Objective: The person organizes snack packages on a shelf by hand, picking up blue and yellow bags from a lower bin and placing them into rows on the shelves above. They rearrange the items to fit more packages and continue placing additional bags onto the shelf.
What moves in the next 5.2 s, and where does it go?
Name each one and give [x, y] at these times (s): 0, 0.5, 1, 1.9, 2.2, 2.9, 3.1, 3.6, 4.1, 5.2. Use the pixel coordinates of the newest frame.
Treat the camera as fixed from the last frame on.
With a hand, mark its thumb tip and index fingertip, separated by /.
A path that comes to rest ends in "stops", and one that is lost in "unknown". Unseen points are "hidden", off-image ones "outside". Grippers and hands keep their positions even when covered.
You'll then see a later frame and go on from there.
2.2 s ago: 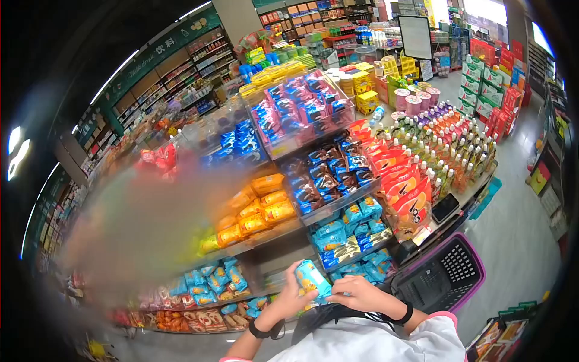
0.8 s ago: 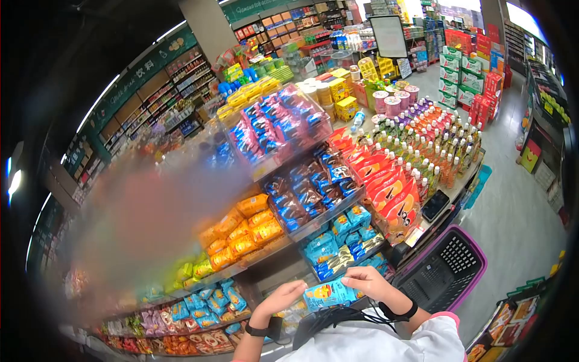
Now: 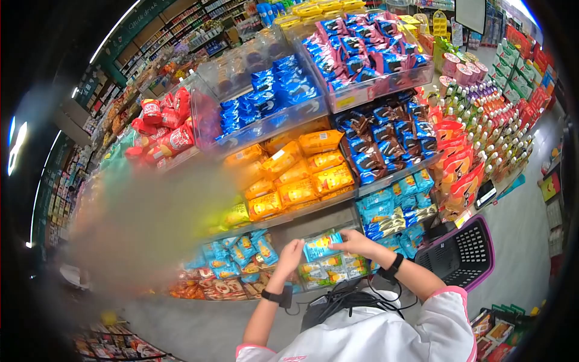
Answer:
light blue snack bag: [422, 179] [422, 179] [422, 179] [422, 179] [422, 179] [427, 181] [427, 179] [427, 179] [425, 201] [320, 223]
left hand: [302, 242]/[302, 248] [299, 217]/[298, 212] [293, 229]/[293, 220] [310, 220]/[309, 217] [357, 224]/[358, 222] [429, 188]/[429, 176] [434, 182]/[429, 171] [436, 189]/[432, 177] [432, 206]/[430, 184] [313, 219]/[315, 222]
right hand: [331, 247]/[335, 242] [316, 221]/[319, 209] [294, 216]/[298, 208] [340, 235]/[342, 233] [397, 221]/[395, 221] [428, 188]/[430, 184] [429, 186]/[429, 182] [427, 190]/[431, 194] [430, 218]/[436, 207] [323, 225]/[326, 215]

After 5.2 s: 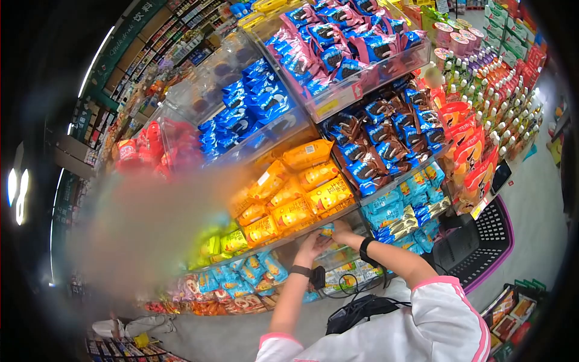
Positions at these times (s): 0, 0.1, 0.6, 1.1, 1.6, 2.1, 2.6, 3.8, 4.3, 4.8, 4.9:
light blue snack bag: [417, 183] [417, 183] [417, 183] [417, 183] [417, 183] [420, 183] [421, 186] [320, 235] hidden hidden hidden
left hand: [319, 230]/[322, 231] [319, 225]/[323, 225] [310, 222]/[316, 218] [310, 220]/[319, 219] [380, 234]/[382, 233] [423, 195]/[409, 172] [431, 210]/[425, 186] [338, 250]/[332, 239] [339, 241]/[341, 237] [324, 243]/[327, 240] [322, 243]/[324, 240]
right hand: [330, 234]/[332, 222] [331, 225]/[331, 214] [325, 211]/[329, 204] [320, 212]/[323, 204] [374, 226]/[373, 216] [429, 195]/[431, 185] [424, 195]/[426, 195] [330, 243]/[325, 226] [335, 227]/[334, 217] [331, 226]/[330, 221] [327, 229]/[327, 224]

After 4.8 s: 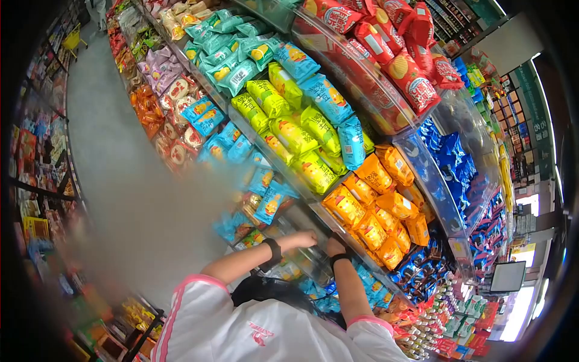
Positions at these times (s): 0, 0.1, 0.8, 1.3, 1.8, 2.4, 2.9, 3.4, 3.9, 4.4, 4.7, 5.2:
light blue snack bag: hidden hidden hidden [367, 280] [378, 290] [378, 290] [360, 282] [318, 243] [316, 226] hidden hidden hidden
left hand: [315, 244]/[315, 242] [315, 242]/[315, 240] [314, 243]/[314, 241] [328, 266]/[327, 263] [363, 286]/[373, 273] [367, 282]/[365, 271] [352, 276]/[344, 259] [305, 242]/[302, 230] [308, 225]/[299, 209] [306, 208]/[304, 204] [312, 212]/[311, 207] [342, 246]/[340, 243]
right hand: [329, 240]/[330, 235] [328, 240]/[330, 235] [323, 237]/[330, 231] [334, 277]/[335, 269] [376, 294]/[385, 287] [377, 295]/[378, 292] [355, 287]/[365, 280] [318, 246]/[324, 242] [310, 226]/[315, 226] [303, 218]/[307, 213] [303, 228]/[305, 221] [337, 273]/[334, 265]

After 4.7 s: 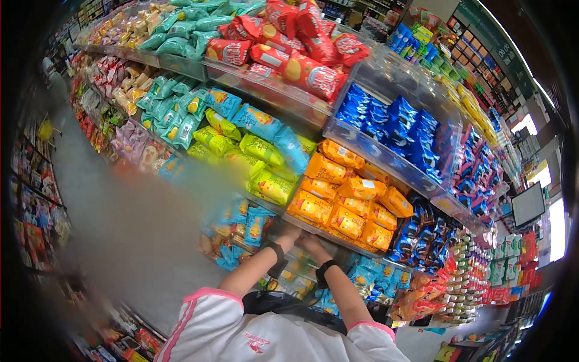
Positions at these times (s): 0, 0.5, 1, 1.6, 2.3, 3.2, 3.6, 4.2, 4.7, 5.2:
light blue snack bag: [387, 272] [387, 272] [387, 272] [387, 273] [389, 277] [318, 251] [316, 240] hidden hidden [315, 239]
left hand: [299, 223]/[299, 219] [335, 245]/[334, 243] [382, 279]/[385, 269] [389, 277]/[387, 267] [390, 277]/[384, 267] [315, 241]/[317, 242] [315, 242]/[310, 242] [308, 241]/[306, 240] [315, 242]/[311, 237] [321, 245]/[320, 244]
right hand: [298, 241]/[299, 234] [334, 270]/[330, 264] [386, 287]/[385, 282] [387, 289]/[388, 279] [390, 297]/[393, 290] [324, 261]/[330, 250] [319, 245]/[321, 243] [318, 239]/[323, 234] [320, 248]/[323, 243] [352, 286]/[347, 280]

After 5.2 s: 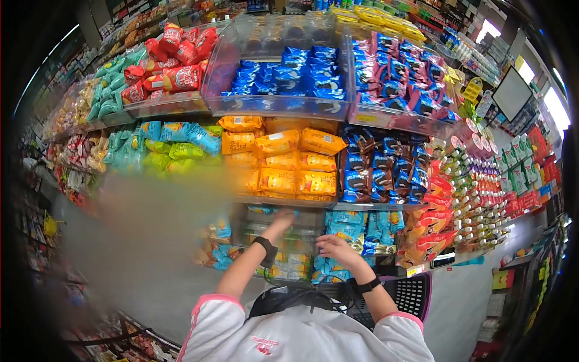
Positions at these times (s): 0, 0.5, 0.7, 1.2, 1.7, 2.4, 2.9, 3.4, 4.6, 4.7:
light blue snack bag: [346, 231] [343, 231] [343, 236] [337, 242] [309, 235] [296, 215] [294, 217] hidden hidden hidden
left hand: [292, 216]/[293, 215] [330, 234]/[326, 226] [334, 242]/[327, 228] [335, 257]/[329, 236] [304, 253]/[308, 239] [283, 228]/[292, 219] [280, 225]/[284, 215] [279, 223]/[283, 214] [265, 234]/[269, 225] [266, 234]/[269, 226]
right hand: [322, 244]/[318, 240] [359, 238]/[362, 231] [355, 241]/[356, 234] [353, 242]/[354, 242] [313, 248]/[320, 236] [293, 223]/[300, 210] [299, 224]/[300, 210] [298, 209]/[302, 199] [301, 211]/[306, 205] [302, 209]/[307, 202]

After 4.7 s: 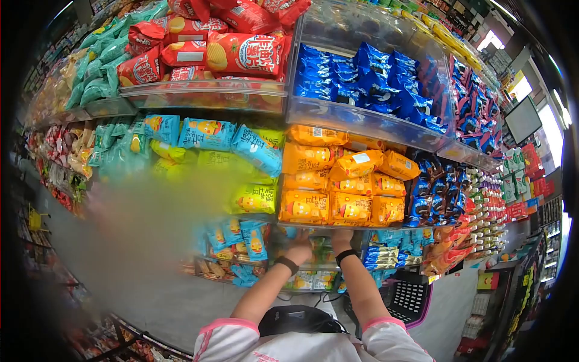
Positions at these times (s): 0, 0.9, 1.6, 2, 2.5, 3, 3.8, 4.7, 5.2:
left hand: [305, 253]/[307, 243] [304, 231]/[302, 229] [296, 222]/[298, 219] [301, 220]/[298, 209] [297, 219]/[298, 213] [302, 232]/[303, 223] [312, 240]/[314, 231] stops
right hand: [336, 221]/[340, 213] [313, 232]/[312, 225] [316, 225]/[317, 216] [304, 223]/[306, 213] [306, 223]/[307, 215] [318, 232]/[321, 223] [350, 281]/[351, 277] [362, 294]/[363, 290] [361, 293]/[363, 291]

